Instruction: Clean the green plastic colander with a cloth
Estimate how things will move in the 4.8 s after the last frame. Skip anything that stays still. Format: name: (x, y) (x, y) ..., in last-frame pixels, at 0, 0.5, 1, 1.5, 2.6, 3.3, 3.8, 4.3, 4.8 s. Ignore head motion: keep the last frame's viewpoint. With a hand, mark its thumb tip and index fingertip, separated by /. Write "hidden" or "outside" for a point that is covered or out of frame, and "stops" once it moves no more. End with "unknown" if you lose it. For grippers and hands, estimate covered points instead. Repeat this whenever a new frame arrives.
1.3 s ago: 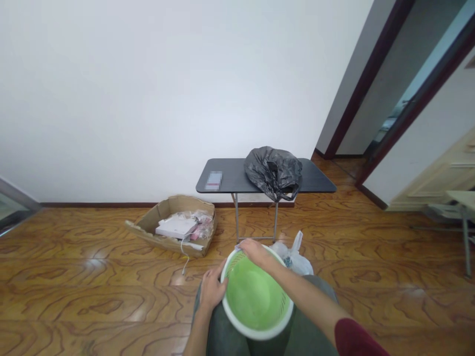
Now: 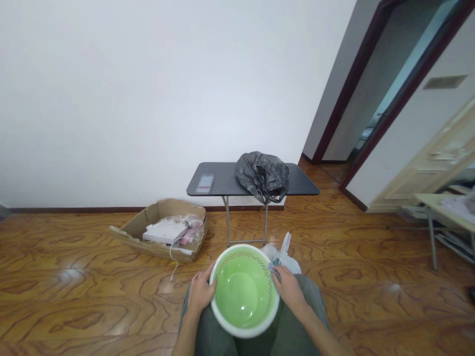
small pale cloth: (274, 271) (260, 257) (249, 245) (244, 246) (247, 244) (250, 245) (250, 247) (250, 250) (251, 243)

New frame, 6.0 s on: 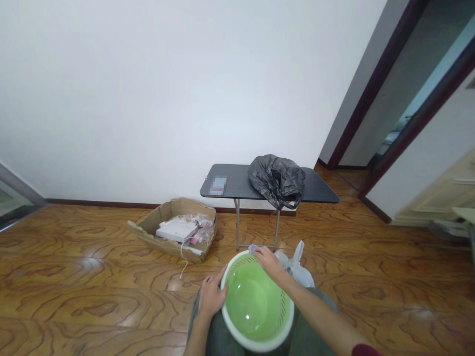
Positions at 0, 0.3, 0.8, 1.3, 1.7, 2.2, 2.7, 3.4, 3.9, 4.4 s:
small pale cloth: (254, 249) (253, 249) (265, 253) (243, 249) (267, 251) (275, 258) (240, 252) (282, 268) (243, 252) (270, 255)
right hand: (258, 258)/(250, 252) (257, 258)/(249, 252) (270, 265)/(263, 258) (246, 257)/(240, 253) (269, 260)/(263, 254) (280, 269)/(271, 259) (250, 263)/(236, 253) (288, 283)/(278, 271) (247, 263)/(238, 255) (275, 266)/(265, 258)

